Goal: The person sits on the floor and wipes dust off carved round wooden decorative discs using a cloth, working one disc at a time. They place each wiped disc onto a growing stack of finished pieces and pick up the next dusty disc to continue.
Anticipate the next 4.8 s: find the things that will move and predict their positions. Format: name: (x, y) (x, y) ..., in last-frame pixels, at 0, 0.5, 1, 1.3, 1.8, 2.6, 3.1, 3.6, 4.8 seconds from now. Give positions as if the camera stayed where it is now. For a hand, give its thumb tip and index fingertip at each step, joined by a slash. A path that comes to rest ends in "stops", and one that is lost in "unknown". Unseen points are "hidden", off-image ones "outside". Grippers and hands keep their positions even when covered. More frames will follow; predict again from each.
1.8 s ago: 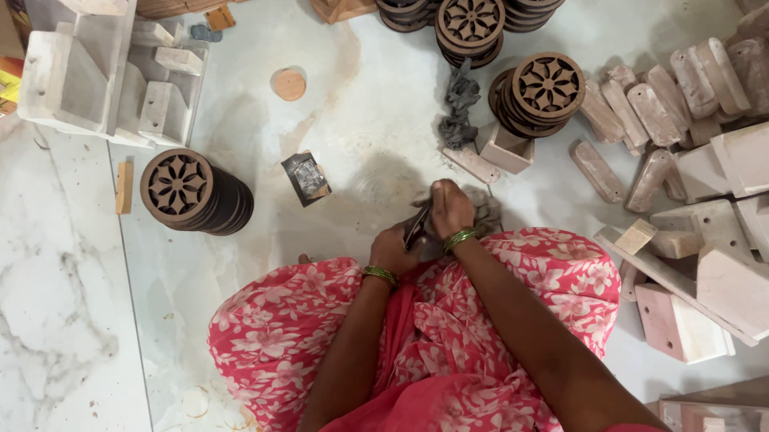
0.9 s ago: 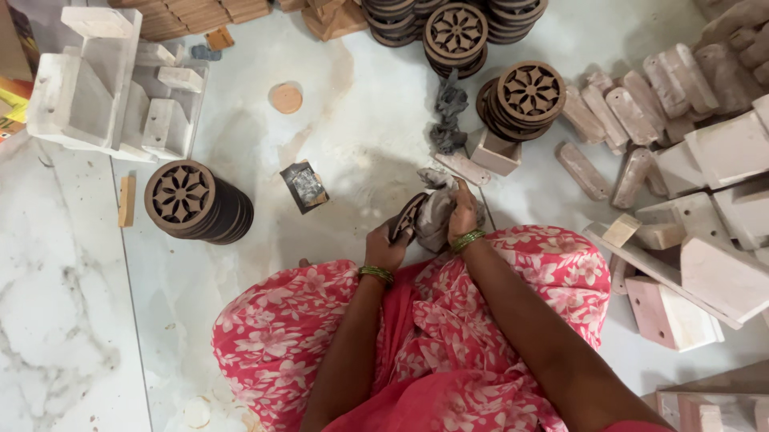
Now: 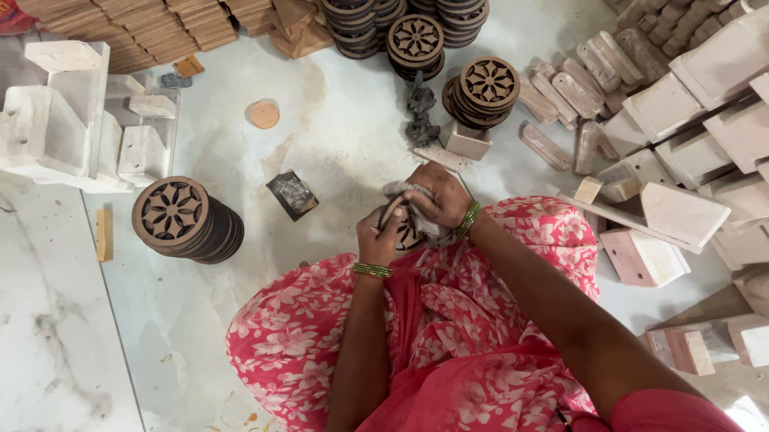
carved round wooden disc: (404, 224) (385, 204) (406, 229) (405, 226) (380, 208) (378, 207) (413, 239) (381, 210) (349, 199)
light grey dusting cloth: (421, 214) (407, 253) (461, 226) (445, 220) (411, 251) (403, 253) (456, 224) (405, 249) (393, 267)
left hand: (398, 208)/(400, 208) (362, 208)/(367, 201) (383, 205)/(389, 198) (383, 205)/(389, 208) (346, 209)/(358, 209) (351, 209)/(361, 212) (398, 207)/(404, 214) (349, 208)/(362, 213) (318, 217)/(327, 210)
right hand: (411, 193)/(411, 191) (423, 208)/(414, 210) (414, 204)/(430, 213) (411, 198)/(417, 206) (418, 200)/(420, 217) (422, 202)/(415, 209) (416, 214)/(428, 216) (421, 201)/(415, 211) (383, 242)/(392, 246)

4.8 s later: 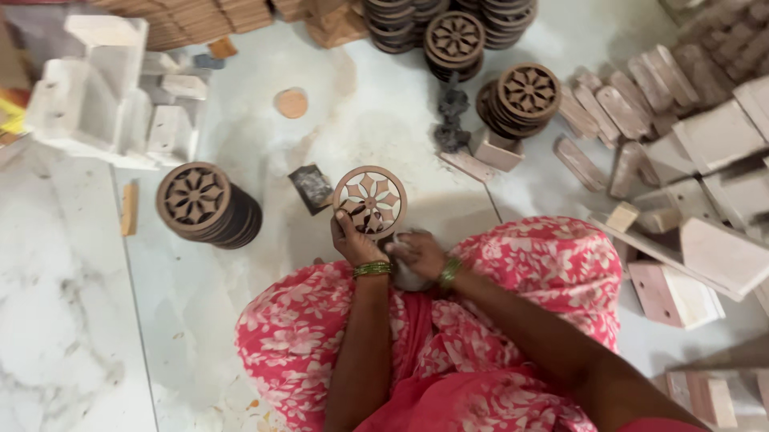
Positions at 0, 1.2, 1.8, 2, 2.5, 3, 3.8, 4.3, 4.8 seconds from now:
carved round wooden disc: (369, 202) (200, 183) (189, 194) stops
light grey dusting cloth: (406, 269) (441, 242) (442, 246) (437, 247) (412, 253) (411, 258) (409, 266) (423, 216) (469, 208)
carved round wooden disc: (529, 90) (529, 90) (529, 90) (529, 90) (529, 90) (529, 90) (515, 90) (409, 138) (410, 179)
left hand: (336, 213)/(346, 206) (255, 174)/(163, 168) (239, 205)/(158, 181) (248, 203)/(159, 179) (375, 205)/(360, 150) (495, 149)/(480, 85) (506, 138)/(474, 70) (394, 147)/(378, 111) (359, 150)/(402, 122)
right hand: (399, 243)/(408, 248) (437, 206)/(432, 214) (437, 210)/(432, 221) (432, 210)/(428, 218) (400, 230)/(407, 215) (371, 269)/(366, 245) (389, 227)/(392, 208) (426, 196)/(429, 189) (481, 185)/(477, 171)

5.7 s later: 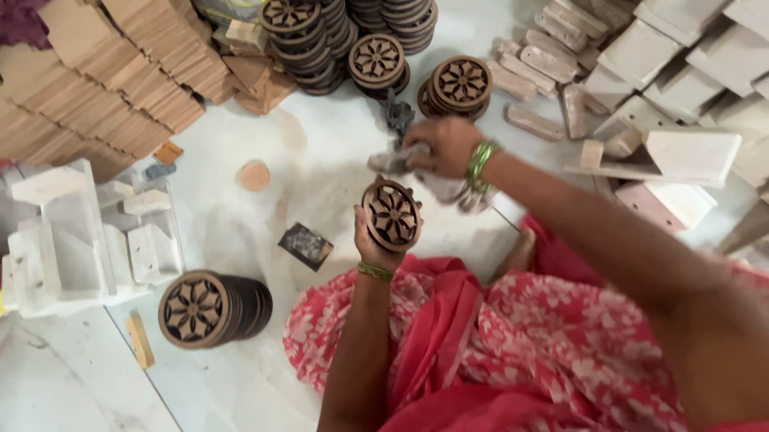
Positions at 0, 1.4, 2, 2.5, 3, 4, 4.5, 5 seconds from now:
light grey dusting cloth: (435, 178) (385, 182) (394, 183) (399, 165) (396, 176) (396, 197) (397, 195) (399, 185)
carved round wooden disc: (390, 216) (377, 189) (379, 193) (380, 188) (375, 184) (371, 187) (374, 190) (373, 180)
left hand: (353, 206)/(380, 181) (355, 195)/(385, 176) (355, 199)/(381, 180) (357, 196)/(384, 175) (355, 189)/(381, 169) (356, 200)/(379, 181) (358, 202)/(381, 182) (361, 188)/(386, 166)
right hand: (410, 162)/(413, 147) (386, 188)/(386, 183) (393, 181)/(390, 177) (393, 179)/(394, 174) (393, 181)/(395, 172) (394, 195)/(390, 187) (397, 190)/(393, 181) (399, 181)/(396, 170)

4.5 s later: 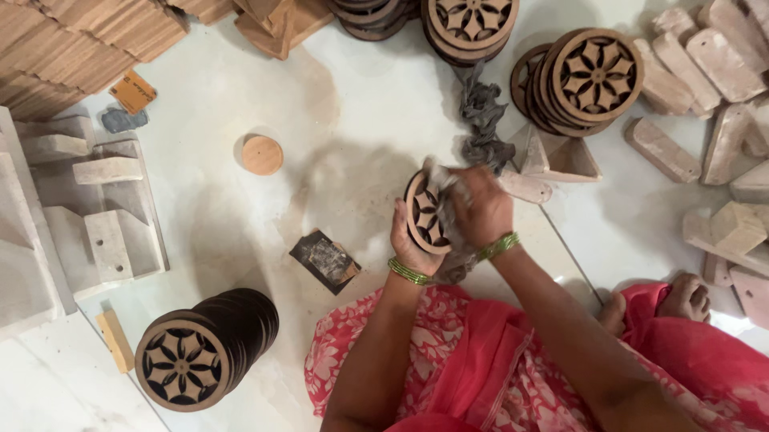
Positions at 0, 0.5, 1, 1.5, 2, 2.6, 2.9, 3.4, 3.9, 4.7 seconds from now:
light grey dusting cloth: (446, 202) (456, 197) (447, 199) (458, 198) (521, 181) (469, 213) (478, 211) (491, 215) (497, 213) (499, 202)
carved round wooden disc: (427, 212) (434, 206) (439, 203) (438, 199) (472, 213) (462, 226) (459, 217) (467, 216) (476, 215) (473, 221)
left hand: (396, 206)/(426, 174) (406, 197)/(439, 161) (405, 194)/(442, 156) (400, 187)/(440, 158) (459, 202)/(469, 190) (468, 234)/(468, 225) (466, 227)/(473, 211) (459, 228)/(465, 215) (467, 226)/(483, 202) (473, 231)/(476, 220)
right hand: (447, 194)/(445, 183) (456, 191)/(456, 178) (456, 200)/(452, 186) (476, 182)/(468, 181) (553, 159)/(556, 150) (480, 205)/(488, 193) (488, 179)/(500, 175) (499, 186)/(498, 185) (511, 184)/(502, 179) (518, 183)/(517, 181)

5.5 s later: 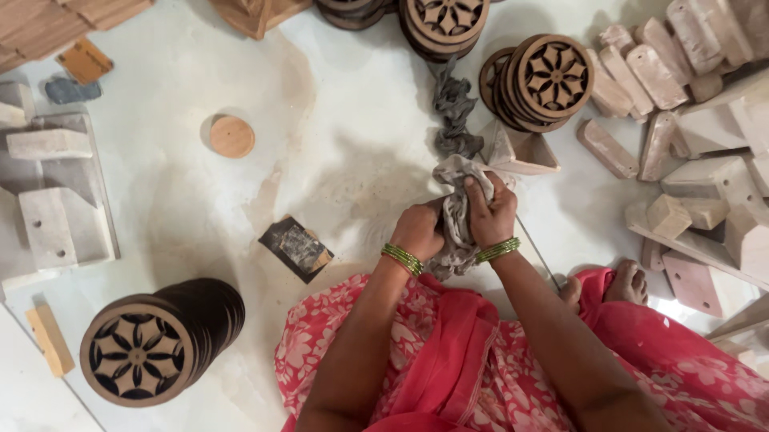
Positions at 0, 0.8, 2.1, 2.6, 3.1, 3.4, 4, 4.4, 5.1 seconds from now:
light grey dusting cloth: (458, 210) (460, 194) (460, 194) (455, 220) (456, 232) (444, 230) (452, 223) (457, 235) (455, 233)
carved round wooden disc: (437, 214) (438, 215) (439, 203) (434, 232) (433, 236) (422, 239) (425, 235) (434, 229) (434, 230)
left hand: (441, 225)/(453, 200) (444, 229)/(444, 213) (434, 218)/(445, 193) (436, 245)/(442, 223) (435, 254)/(430, 241) (438, 247)/(434, 234) (432, 248)/(432, 229) (431, 247)/(428, 231) (432, 246)/(426, 233)
right hand: (469, 180)/(469, 179) (465, 190)/(467, 181) (474, 163)/(465, 168) (461, 206)/(467, 197) (463, 205)/(462, 205) (447, 208)/(452, 205) (450, 207)/(453, 199) (464, 197)/(456, 197) (462, 196)/(460, 205)

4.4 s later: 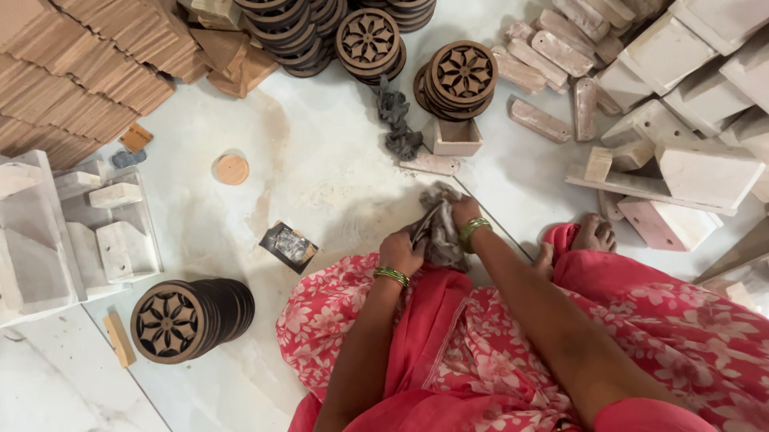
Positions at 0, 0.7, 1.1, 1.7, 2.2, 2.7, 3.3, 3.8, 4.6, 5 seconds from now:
light grey dusting cloth: (442, 228) (442, 228) (459, 210) (436, 224) (440, 229) (439, 215) (444, 212) (472, 219) (464, 199) (417, 228)
carved round wooden disc: (422, 227) (421, 227) (412, 237) (416, 228) (418, 230) (413, 236) (415, 237) (398, 204) (420, 203) (421, 192)
left hand: (421, 243)/(417, 230) (422, 242)/(415, 232) (419, 244)/(417, 221) (419, 239)/(416, 227) (419, 242)/(417, 224) (420, 242)/(419, 223) (425, 242)/(423, 224) (400, 214)/(392, 205) (409, 219)/(396, 191) (383, 209)/(412, 196)
right hand: (439, 193)/(436, 195) (439, 192)/(442, 202) (424, 208)/(428, 195) (435, 195)/(437, 209) (433, 192)/(436, 210) (434, 199)/(441, 191) (430, 201)/(436, 194) (484, 181)/(486, 188) (484, 171)/(463, 176) (428, 206)/(429, 188)

